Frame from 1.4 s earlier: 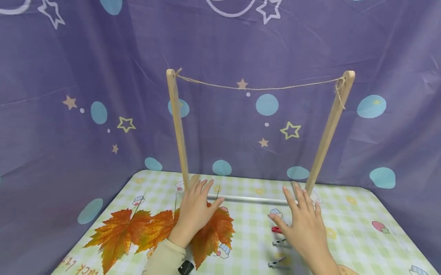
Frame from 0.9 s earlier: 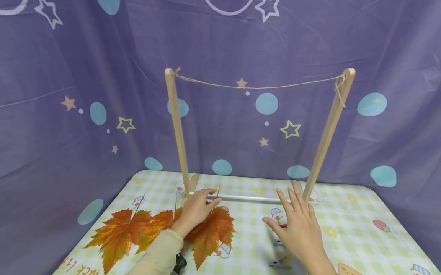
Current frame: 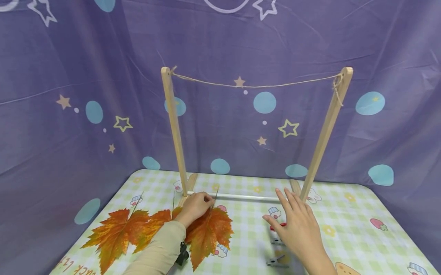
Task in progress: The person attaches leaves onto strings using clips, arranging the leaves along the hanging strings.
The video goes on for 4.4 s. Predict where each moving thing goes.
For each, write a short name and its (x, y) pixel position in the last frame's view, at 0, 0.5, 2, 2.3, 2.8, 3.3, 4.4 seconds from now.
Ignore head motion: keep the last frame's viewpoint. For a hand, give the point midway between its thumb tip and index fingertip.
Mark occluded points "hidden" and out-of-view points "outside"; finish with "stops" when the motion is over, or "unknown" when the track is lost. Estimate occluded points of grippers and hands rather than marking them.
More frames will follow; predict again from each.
orange maple leaf: (208, 231) (208, 230) (204, 229) (204, 228) (202, 229) (198, 227) (191, 205)
left hand: (209, 201) (209, 205) (209, 197) (209, 197) (209, 198) (206, 197) (199, 178)
right hand: (265, 202) (268, 200) (264, 202) (264, 212) (265, 234) (272, 254) (271, 264)

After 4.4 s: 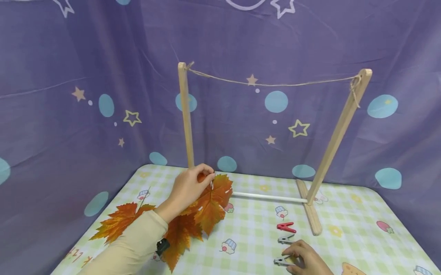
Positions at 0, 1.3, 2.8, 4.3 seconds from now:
orange maple leaf: (211, 201) (214, 166) (214, 149) (214, 140)
gray clothespin: (283, 261) (284, 248) (259, 185) (243, 130)
left hand: (210, 175) (212, 145) (212, 128) (211, 114)
right hand: (279, 262) (279, 249) (254, 184) (239, 128)

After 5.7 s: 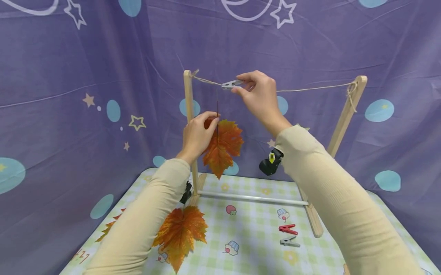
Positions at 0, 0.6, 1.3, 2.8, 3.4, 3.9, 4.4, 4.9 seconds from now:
gray clothespin: (233, 84) (229, 81) (225, 93) (224, 96) (224, 95) (225, 91) stops
left hand: (214, 117) (214, 118) (213, 123) (216, 124) (215, 124) (215, 125) (213, 132) (210, 157)
right hand: (229, 83) (225, 79) (223, 89) (219, 87) (217, 86) (219, 81) (231, 93) (250, 127)

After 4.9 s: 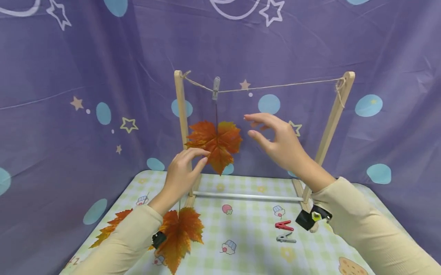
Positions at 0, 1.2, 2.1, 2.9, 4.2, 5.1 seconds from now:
left hand: (203, 157) (183, 178) (179, 189) (175, 202) (172, 201) (176, 193)
right hand: (241, 126) (273, 179) (279, 208) (281, 228) (279, 241) (282, 242)

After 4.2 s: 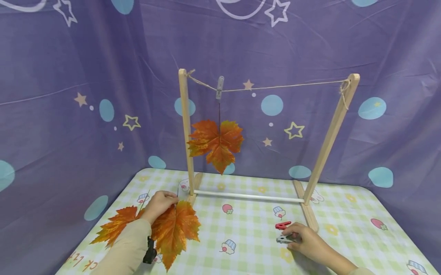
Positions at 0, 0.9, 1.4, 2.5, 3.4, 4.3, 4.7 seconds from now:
orange maple leaf: (174, 227) (177, 224) (188, 226) (223, 213) (241, 196) (244, 173) (243, 165)
gray clothespin: (285, 239) (288, 239) (289, 240) (289, 239) (289, 240) (287, 237) (288, 224)
left hand: (172, 199) (177, 192) (191, 195) (221, 185) (242, 166) (247, 140) (245, 132)
right hand: (279, 242) (283, 242) (285, 243) (284, 241) (285, 242) (284, 238) (285, 227)

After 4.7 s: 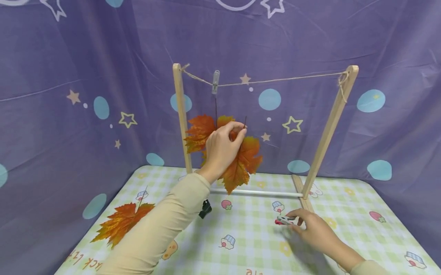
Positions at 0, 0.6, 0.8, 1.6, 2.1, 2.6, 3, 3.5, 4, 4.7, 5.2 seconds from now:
orange maple leaf: (240, 161) (242, 148) (243, 148) (243, 147) (243, 147) (242, 147) (240, 148) (240, 147) (240, 146) (240, 142) (241, 142)
gray clothespin: (286, 219) (286, 202) (286, 199) (284, 177) (277, 162) (270, 139) (268, 128) (265, 115) (263, 104) (258, 86) (254, 80)
left hand: (241, 128) (241, 119) (242, 117) (240, 116) (241, 116) (240, 116) (238, 116) (237, 116) (238, 115) stops
right hand: (283, 222) (281, 204) (282, 201) (280, 178) (275, 160) (269, 139) (265, 127) (263, 113) (261, 102) (256, 83) (253, 77)

